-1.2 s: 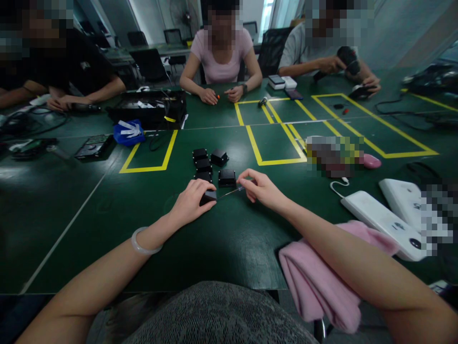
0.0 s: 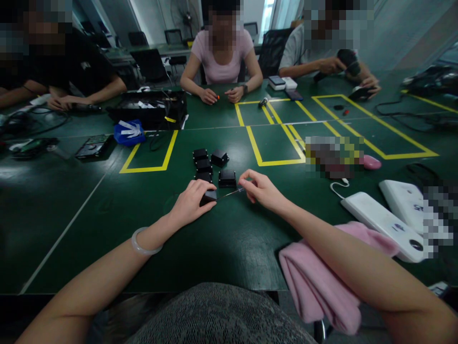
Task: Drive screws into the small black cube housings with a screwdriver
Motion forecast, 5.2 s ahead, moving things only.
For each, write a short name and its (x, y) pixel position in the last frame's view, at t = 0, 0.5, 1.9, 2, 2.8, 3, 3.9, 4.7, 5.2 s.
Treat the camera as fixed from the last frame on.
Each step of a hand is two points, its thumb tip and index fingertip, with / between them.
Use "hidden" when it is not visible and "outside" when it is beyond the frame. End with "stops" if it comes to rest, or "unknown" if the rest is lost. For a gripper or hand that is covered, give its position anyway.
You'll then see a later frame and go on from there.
small screwdriver: (240, 190) (240, 188) (238, 187) (238, 188) (240, 186) (240, 187) (239, 183) (224, 173) hidden
small black cube housing: (208, 197) (208, 197) (208, 193) (208, 193) (208, 189) (208, 189) (208, 189) (204, 186) (201, 188)
left hand: (213, 201)/(215, 190) (213, 201)/(215, 190) (213, 199)/(214, 188) (213, 198)/(214, 188) (212, 194)/(214, 185) (212, 194)/(215, 184) (212, 194)/(215, 184) (209, 193)/(211, 181) (203, 172)/(210, 174)
right hand: (238, 180)/(241, 184) (237, 181)/(242, 185) (237, 181)/(238, 183) (237, 181)/(237, 186) (240, 181)/(237, 179) (238, 180)/(238, 185) (238, 179)/(239, 178) (218, 170)/(222, 172) (209, 171)/(215, 173)

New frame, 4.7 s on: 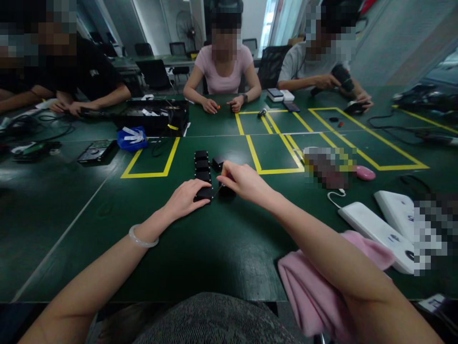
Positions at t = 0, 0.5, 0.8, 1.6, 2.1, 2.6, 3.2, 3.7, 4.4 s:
small screwdriver: (224, 181) hidden hidden hidden hidden (237, 172) (235, 175) stops
left hand: (208, 200)/(211, 187) (203, 179)/(210, 181) (216, 178)/(216, 184) (206, 197)/(206, 194) (209, 195)/(207, 194) (217, 219)/(220, 217) (209, 201)/(212, 190) (211, 199)/(216, 189) (213, 199)/(218, 189)
right hand: (218, 177)/(222, 179) (209, 178)/(215, 180) (214, 179)/(218, 180) (211, 180)/(211, 179) (217, 179)/(215, 179) (236, 164)/(241, 166) (235, 167)/(240, 172) (234, 168)/(238, 173) (233, 171)/(238, 175)

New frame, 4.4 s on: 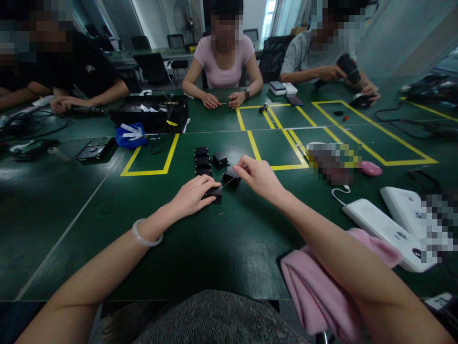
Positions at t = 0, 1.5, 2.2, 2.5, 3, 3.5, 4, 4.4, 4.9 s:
right hand: (234, 168)/(239, 172) (244, 169)/(245, 169) (244, 168)/(247, 175) (243, 170)/(246, 171) (245, 168)/(246, 175) (244, 168)/(247, 170) (244, 168)/(248, 174) (246, 169)/(246, 174) (246, 172)/(244, 170)

